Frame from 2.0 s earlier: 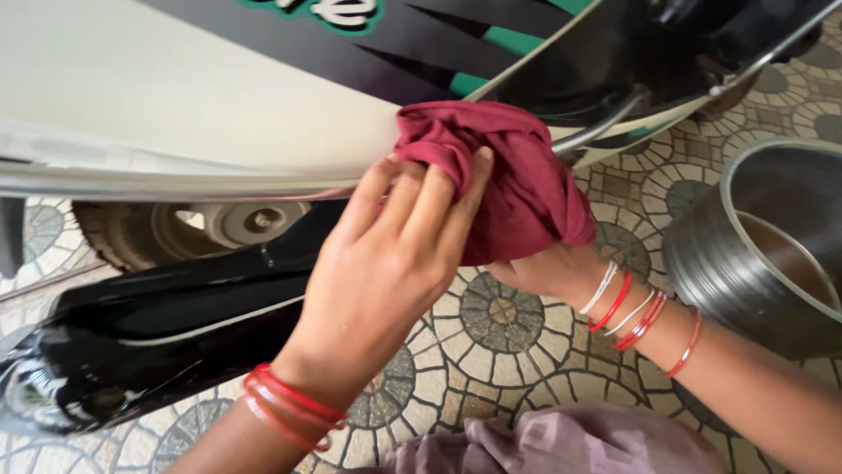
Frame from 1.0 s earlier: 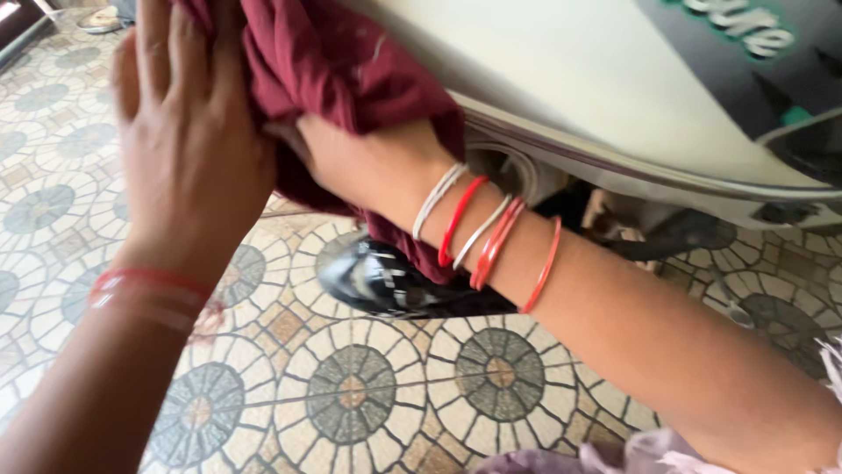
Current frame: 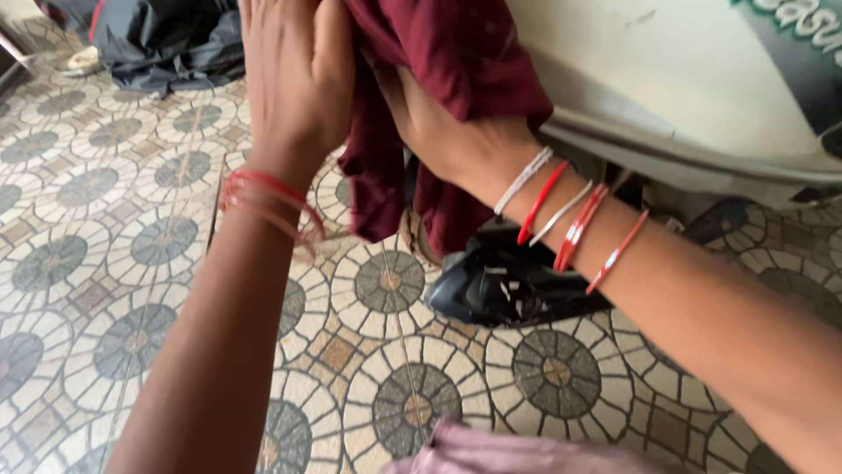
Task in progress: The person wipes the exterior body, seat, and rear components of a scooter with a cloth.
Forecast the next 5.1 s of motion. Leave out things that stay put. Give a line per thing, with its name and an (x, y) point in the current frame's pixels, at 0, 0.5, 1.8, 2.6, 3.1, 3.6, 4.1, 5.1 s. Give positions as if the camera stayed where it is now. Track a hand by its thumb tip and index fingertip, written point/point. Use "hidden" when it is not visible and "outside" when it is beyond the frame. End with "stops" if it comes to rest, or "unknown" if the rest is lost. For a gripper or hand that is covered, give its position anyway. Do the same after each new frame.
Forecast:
maroon cloth: (434, 79) (424, 70) (353, 224) outside outside outside outside outside
right hand: (374, 71)/(372, 44) outside (380, 260)/(339, 220) outside outside outside outside outside

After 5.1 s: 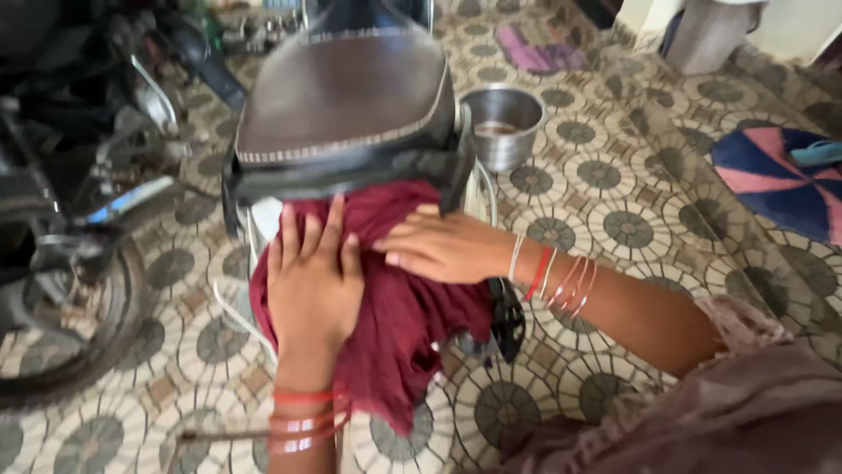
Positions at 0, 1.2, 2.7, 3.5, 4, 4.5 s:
maroon cloth: (382, 296) (371, 285) (336, 322) (376, 372) (364, 372) (377, 374)
left hand: (357, 240)/(338, 196) (357, 266)/(329, 218) (339, 304)/(335, 260) (387, 332)/(372, 329) (344, 331)/(340, 327) (315, 324)/(312, 315)
right hand: (403, 259)/(390, 244) (377, 273)/(370, 265) (358, 324)/(363, 309) (394, 297)/(408, 297) (349, 334)/(368, 328) (325, 343)/(353, 338)

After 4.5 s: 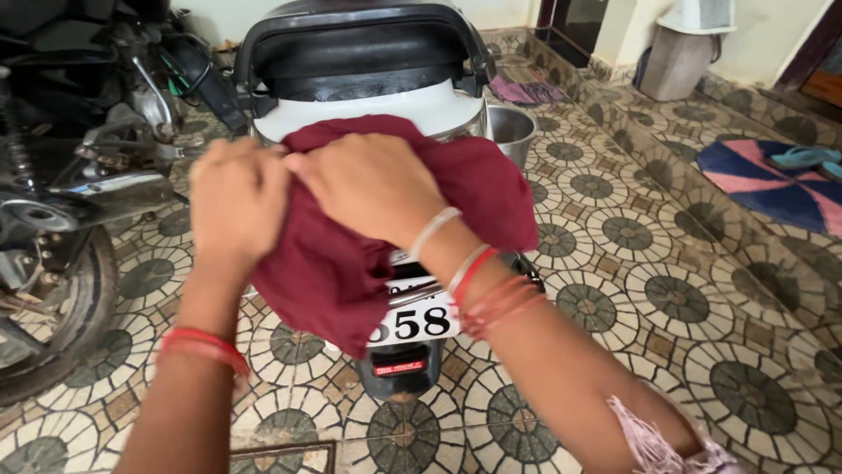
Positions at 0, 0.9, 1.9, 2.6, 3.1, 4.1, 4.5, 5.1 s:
maroon cloth: (368, 237) (357, 218) (387, 238) (357, 347) (317, 301) (361, 309) (349, 276) (346, 274)
left hand: (293, 153)/(291, 163) (344, 214)/(340, 152) (366, 347)/(320, 330) (290, 429)/(290, 356) (280, 261)/(310, 168) (323, 168)/(316, 178) (316, 169)/(300, 149) (300, 158)/(293, 144)
right hand: (305, 166)/(339, 187) (365, 207)/(386, 147) (355, 327)/(331, 279) (380, 410)/(369, 385) (374, 258)/(370, 226) (325, 146)/(347, 165) (360, 138)/(394, 163) (341, 149)/(364, 163)

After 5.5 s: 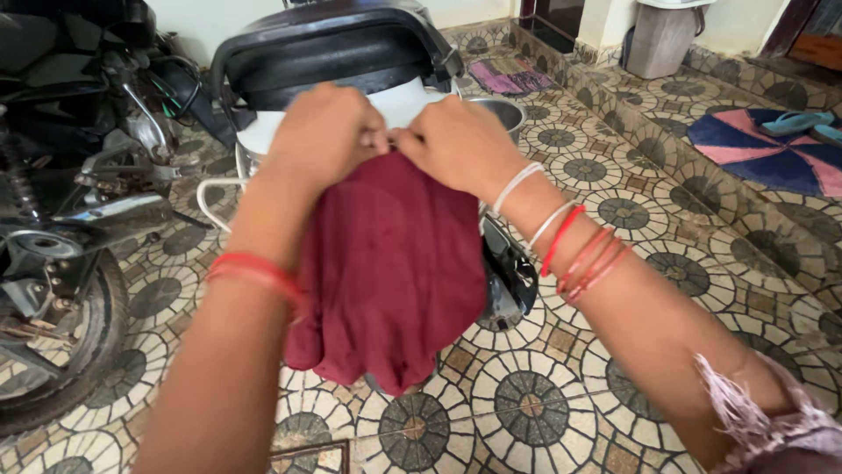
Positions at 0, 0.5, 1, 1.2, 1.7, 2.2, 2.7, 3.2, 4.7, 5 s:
maroon cloth: (385, 263) (362, 256) (379, 272) (388, 264) (389, 257) (392, 257) (379, 267) (365, 258) (355, 260) (352, 251)
left hand: (375, 150)/(375, 143) (278, 154)/(283, 145) (388, 147)/(364, 141) (379, 192)/(377, 146) (417, 145)/(406, 118) (406, 158)/(414, 127) (355, 189)/(336, 169) (241, 151)/(242, 181) (286, 159)/(266, 154) (261, 130)/(251, 129)
right hand: (392, 139)/(413, 152) (290, 171)/(314, 162) (378, 186)/(395, 129) (402, 210)/(465, 159) (468, 139)/(469, 139) (481, 121)/(441, 121) (384, 143)/(373, 136) (358, 201)/(369, 137) (421, 149)/(409, 130) (408, 114)/(406, 100)

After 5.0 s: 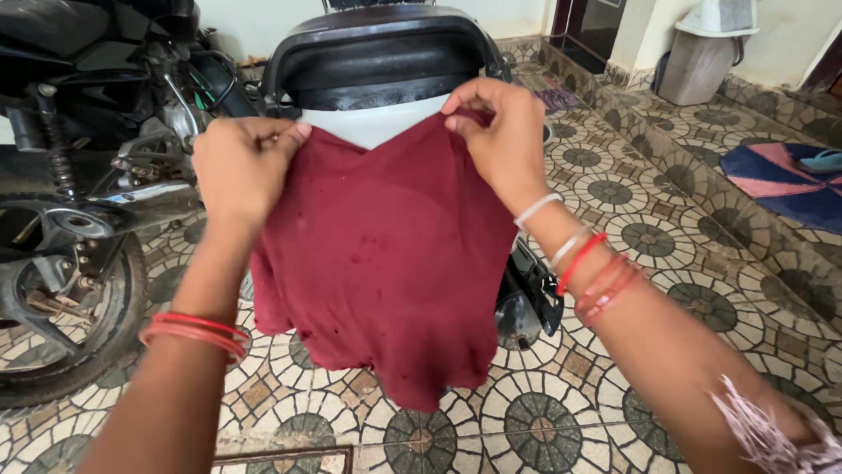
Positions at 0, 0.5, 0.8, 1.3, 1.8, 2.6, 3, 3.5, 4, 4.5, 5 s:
maroon cloth: (382, 257) (386, 249) (386, 251) (378, 267) (392, 271) (393, 275) (390, 267) (393, 275) (387, 272) stops
left hand: (302, 129)/(291, 127) (384, 145)/(369, 113) (370, 161)/(365, 137) (396, 250)/(370, 202) (388, 196)/(366, 146) (361, 219)/(319, 168) (360, 233)/(296, 206) (396, 236)/(289, 164) (400, 270)/(291, 162) (370, 223)/(293, 165) (370, 273)/(297, 171)
right hand: (449, 121)/(449, 107) (441, 133)/(444, 125) (396, 162)/(389, 127) (408, 258)/(421, 199) (401, 199)/(387, 148) (403, 215)/(422, 155) (411, 237)/(433, 178) (393, 248)/(418, 152) (390, 270)/(415, 149) (396, 241)/(414, 140) (400, 266)/(401, 147)

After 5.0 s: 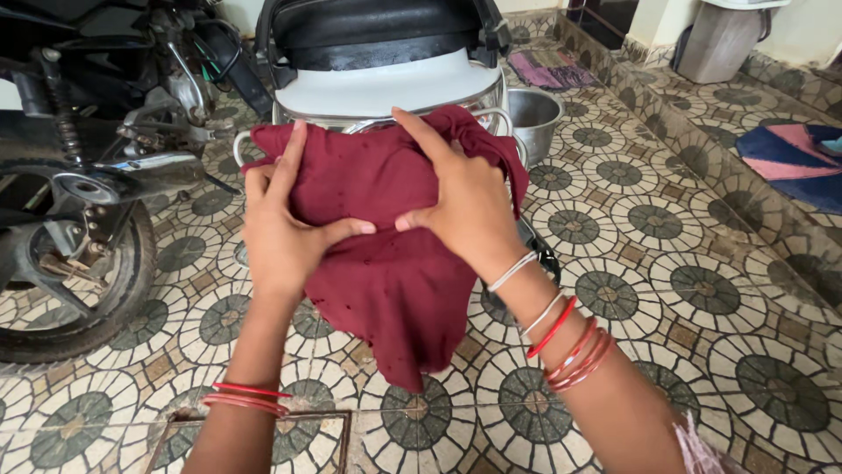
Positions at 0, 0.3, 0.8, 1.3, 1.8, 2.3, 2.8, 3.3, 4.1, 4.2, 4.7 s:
left hand: (369, 235)/(297, 130) (380, 239)/(292, 122) (371, 239)/(312, 148) (358, 237)/(327, 172) (353, 233)/(325, 170) (351, 231)/(315, 178) (356, 239)/(322, 177) (347, 229)/(318, 174) (351, 235)/(308, 162) (351, 231)/(309, 197) (350, 232)/(304, 210)
right hand: (398, 229)/(402, 106) (391, 240)/(397, 103) (400, 230)/(402, 113) (400, 236)/(400, 117) (401, 233)/(398, 108) (402, 234)/(409, 116) (406, 239)/(434, 125) (408, 236)/(422, 112) (402, 232)/(413, 115) stops

